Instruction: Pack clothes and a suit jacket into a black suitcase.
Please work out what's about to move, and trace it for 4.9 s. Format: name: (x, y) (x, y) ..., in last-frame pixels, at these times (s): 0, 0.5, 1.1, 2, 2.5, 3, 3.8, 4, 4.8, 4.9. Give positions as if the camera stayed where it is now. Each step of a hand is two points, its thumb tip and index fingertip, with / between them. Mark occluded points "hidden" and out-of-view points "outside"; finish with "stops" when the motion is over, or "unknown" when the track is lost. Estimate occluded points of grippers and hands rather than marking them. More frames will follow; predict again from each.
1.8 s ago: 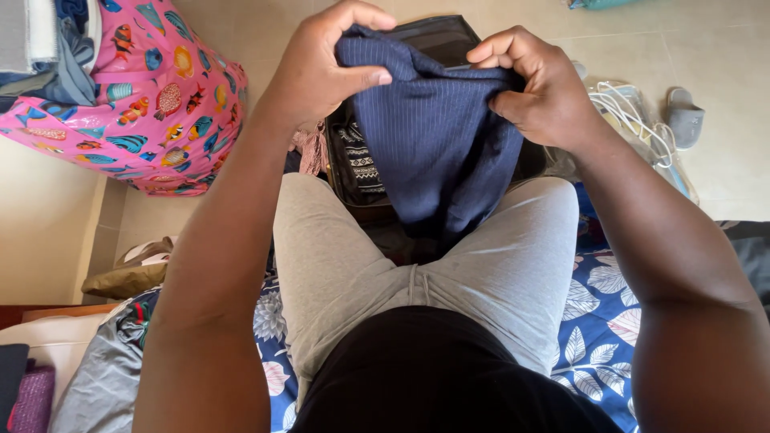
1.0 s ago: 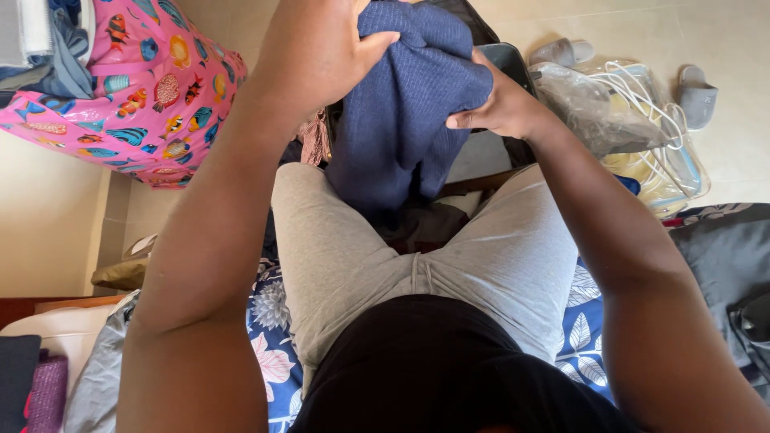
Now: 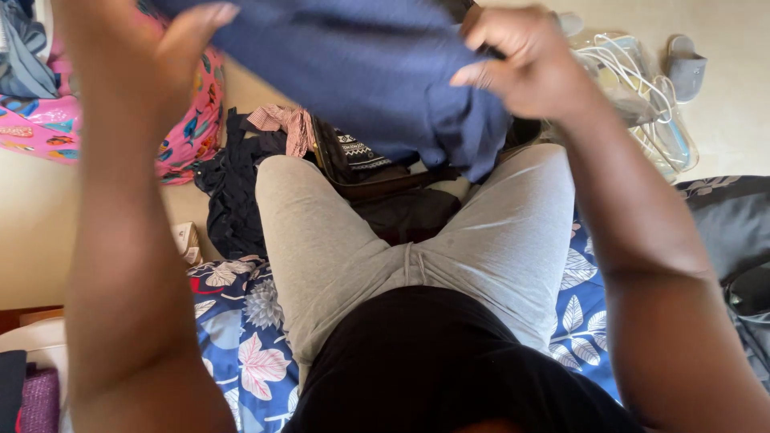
navy pinstripe suit jacket: (373, 72) (322, 237) (323, 224) (323, 238) (327, 193) (412, 140) (425, 215) (433, 216) (449, 210) (447, 209)
left hand: (204, 19)/outside (115, 369)/(116, 368) (317, 336)/(309, 276) (296, 330)/(283, 286) (248, 284)/(244, 257) (239, 221)/(255, 191) (307, 275)/(298, 238) (305, 274)/(296, 237) (300, 247)/(296, 236) (297, 240)/(292, 232)
right hand: (449, 83)/(472, 68) (288, 355)/(288, 335) (383, 195)/(367, 179) (385, 216)/(367, 211) (414, 144)/(393, 133) unknown

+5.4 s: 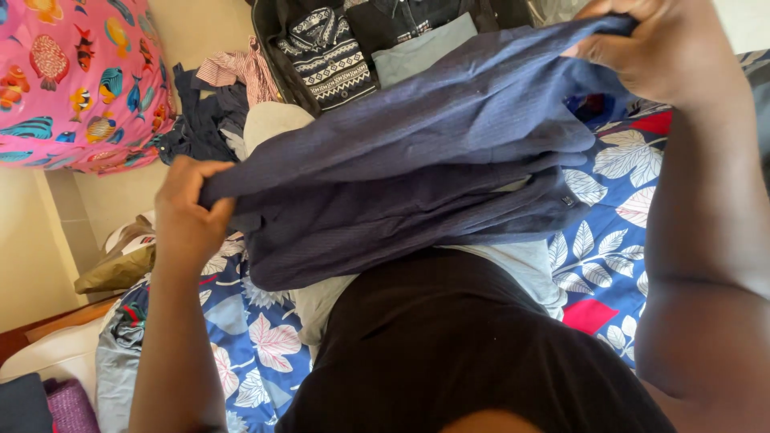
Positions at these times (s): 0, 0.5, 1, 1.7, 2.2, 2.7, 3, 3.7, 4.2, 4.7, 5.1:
navy pinstripe suit jacket: (409, 162) (398, 170) (379, 170) (388, 159) (387, 156) (393, 167) (392, 172) (404, 180) stops
left hand: (234, 198)/(232, 172) (198, 153)/(192, 129) (188, 149)/(166, 124) (190, 151)/(171, 144) (190, 147)/(184, 145) (168, 172)/(165, 165) (177, 188)/(167, 178) (213, 251)/(208, 216) (282, 238)/(266, 218) (236, 226)/(228, 216) (252, 236)/(240, 222)
right hand: (570, 64)/(582, 47) (559, 187)/(553, 173) (487, 231)/(467, 187) (531, 78)/(544, 75) (515, 59)/(531, 29) (536, 97)/(536, 65) (521, 143)/(519, 101) (542, 129)/(534, 89) (530, 115)/(522, 88) (537, 105)/(532, 88) (562, 63)/(566, 57)

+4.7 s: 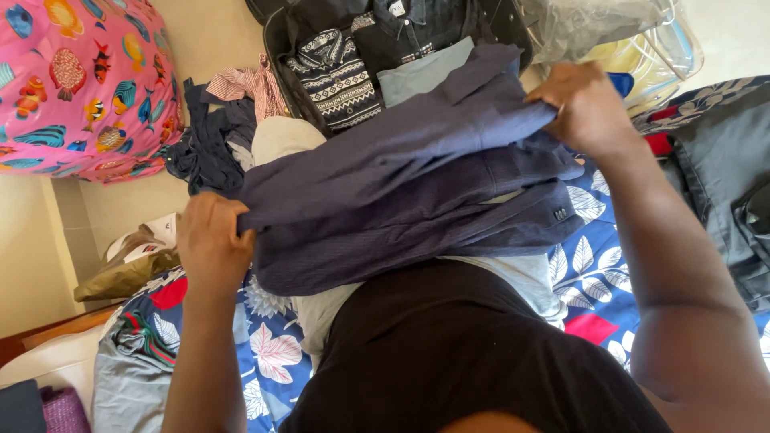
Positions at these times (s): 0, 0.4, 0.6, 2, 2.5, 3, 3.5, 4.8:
navy pinstripe suit jacket: (407, 186) (409, 182) (413, 185) (415, 171) (414, 172) (406, 178) (412, 171) (436, 159)
left hand: (244, 221)/(238, 210) (258, 232)/(248, 217) (276, 254)/(268, 238) (270, 211)/(249, 191) (301, 245)/(297, 246) (309, 253)/(308, 245) (401, 215)/(390, 217) (407, 174)/(402, 165)
right hand: (537, 116)/(532, 100) (560, 78)/(564, 72) (568, 107)/(566, 95) (507, 191)/(497, 162) (507, 169)/(500, 137) (513, 120)/(529, 112) (567, 122)/(563, 112) (607, 115)/(602, 97)

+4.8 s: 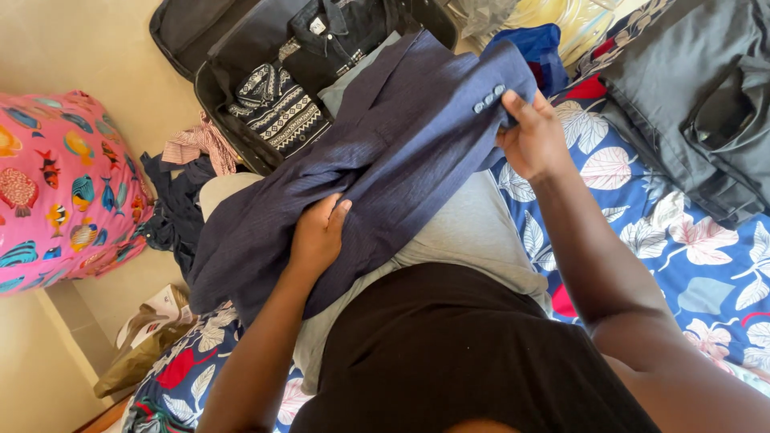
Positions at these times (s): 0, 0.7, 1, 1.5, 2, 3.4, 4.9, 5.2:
navy pinstripe suit jacket: (367, 180) (359, 187) (355, 190) (369, 186) (368, 193) (356, 200) (344, 190) (353, 183)
left hand: (346, 202)/(342, 194) (365, 285)/(331, 236) (322, 308)/(313, 277) (282, 310)/(277, 296) (316, 323)/(299, 276) (281, 207)/(270, 189) (299, 245)/(294, 221) (305, 253)/(300, 224)
right hand: (508, 92)/(499, 76) (502, 102)/(503, 86) (490, 168)/(480, 139) (516, 140)/(501, 131) (524, 154)/(503, 145) (466, 136)/(486, 131) (373, 155)/(362, 139) (434, 68)/(434, 43)

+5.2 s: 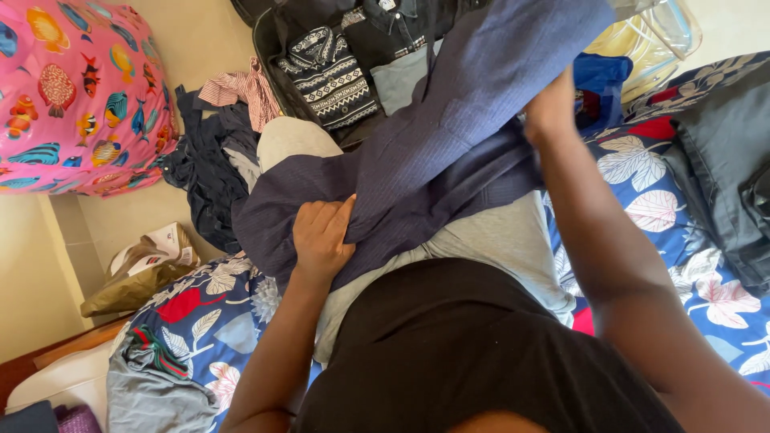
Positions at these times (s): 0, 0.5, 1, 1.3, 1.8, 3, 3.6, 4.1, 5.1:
navy pinstripe suit jacket: (409, 166) (403, 171) (407, 173) (423, 165) (408, 174) (385, 195) (388, 192) (350, 190) (335, 174)
left hand: (348, 224)/(353, 194) (349, 222)/(356, 191) (349, 215)/(358, 191) (344, 234)/(354, 203) (333, 244)/(332, 220) (291, 274)/(277, 247) (209, 242)/(249, 236) (191, 225)/(168, 213) (186, 226)/(182, 204)
right hand: (517, 69)/(523, 44) (486, 124)/(505, 34) (503, 99)/(475, 81) (547, 155)/(538, 143) (528, 129)/(538, 92) (492, 114)/(494, 78) (456, 150)/(445, 113) (420, 224)/(378, 157) (433, 172)/(403, 138)

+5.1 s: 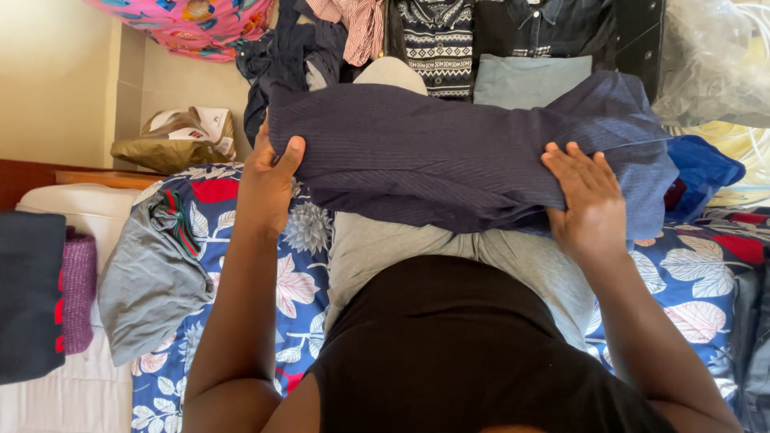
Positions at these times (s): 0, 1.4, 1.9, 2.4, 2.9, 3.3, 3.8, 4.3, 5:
navy pinstripe suit jacket: (463, 160) (471, 173) (475, 175) (485, 176) (531, 195) (474, 186) (483, 180) (480, 180) (682, 193)
left hand: (299, 140)/(299, 115) (304, 180)/(288, 151) (315, 193)/(307, 163) (315, 191)/(312, 163) (327, 186)/(324, 156) (324, 175)/(318, 149) (319, 162)/(307, 146) (338, 162)/(314, 132) (752, 277)/outside
right hand: (551, 204)/(546, 158) (655, 126)/(667, 132) (673, 152)/(674, 144) (670, 142)/(652, 146) (767, 195)/(763, 205) (655, 208)/(669, 197) (451, 205)/(450, 161) (498, 212)/(498, 176) outside/(732, 213)

